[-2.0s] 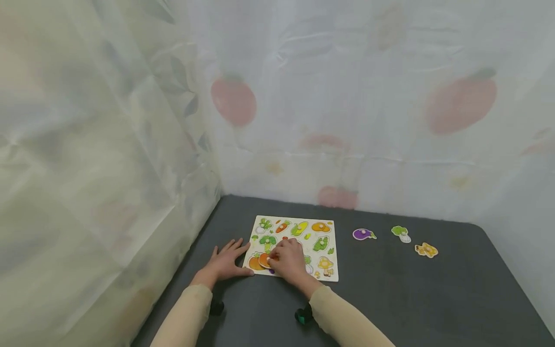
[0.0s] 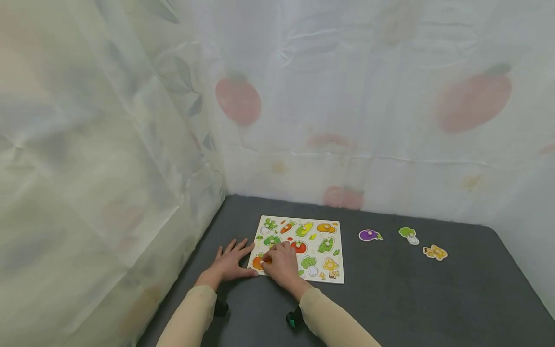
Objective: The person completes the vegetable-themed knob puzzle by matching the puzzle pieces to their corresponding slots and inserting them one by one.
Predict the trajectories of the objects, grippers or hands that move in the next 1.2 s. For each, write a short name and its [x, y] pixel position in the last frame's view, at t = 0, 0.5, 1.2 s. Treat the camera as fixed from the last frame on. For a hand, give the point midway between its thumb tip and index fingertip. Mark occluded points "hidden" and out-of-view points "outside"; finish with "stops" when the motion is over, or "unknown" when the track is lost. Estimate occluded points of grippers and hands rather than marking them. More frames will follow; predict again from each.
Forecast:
right hand: [256, 263] [256, 264] [290, 246]

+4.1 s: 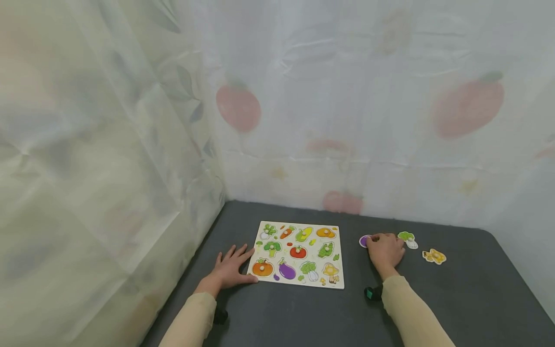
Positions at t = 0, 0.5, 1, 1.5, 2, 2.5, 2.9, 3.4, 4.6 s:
purple eggplant puzzle piece: [367, 241] [368, 246] [367, 250] [367, 249] [352, 245] [307, 259] [289, 269] stops
right hand: [367, 240] [364, 247] [363, 252] [364, 253] [349, 249] [302, 260] [283, 270] [278, 272] [278, 271]

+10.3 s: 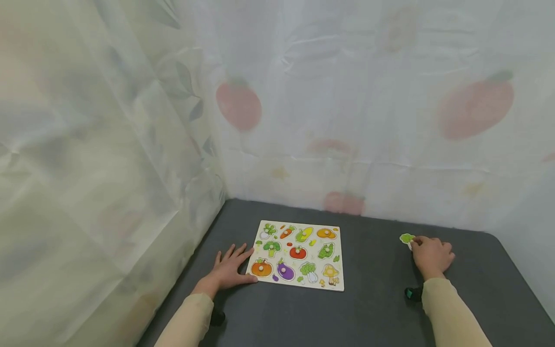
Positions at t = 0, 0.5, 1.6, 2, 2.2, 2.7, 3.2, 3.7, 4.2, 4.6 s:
green and white cabbage puzzle piece: [408, 241] [406, 240] [330, 256] [318, 267] [311, 272] stops
right hand: [413, 243] [409, 242] [328, 258] [313, 268] [307, 273] stops

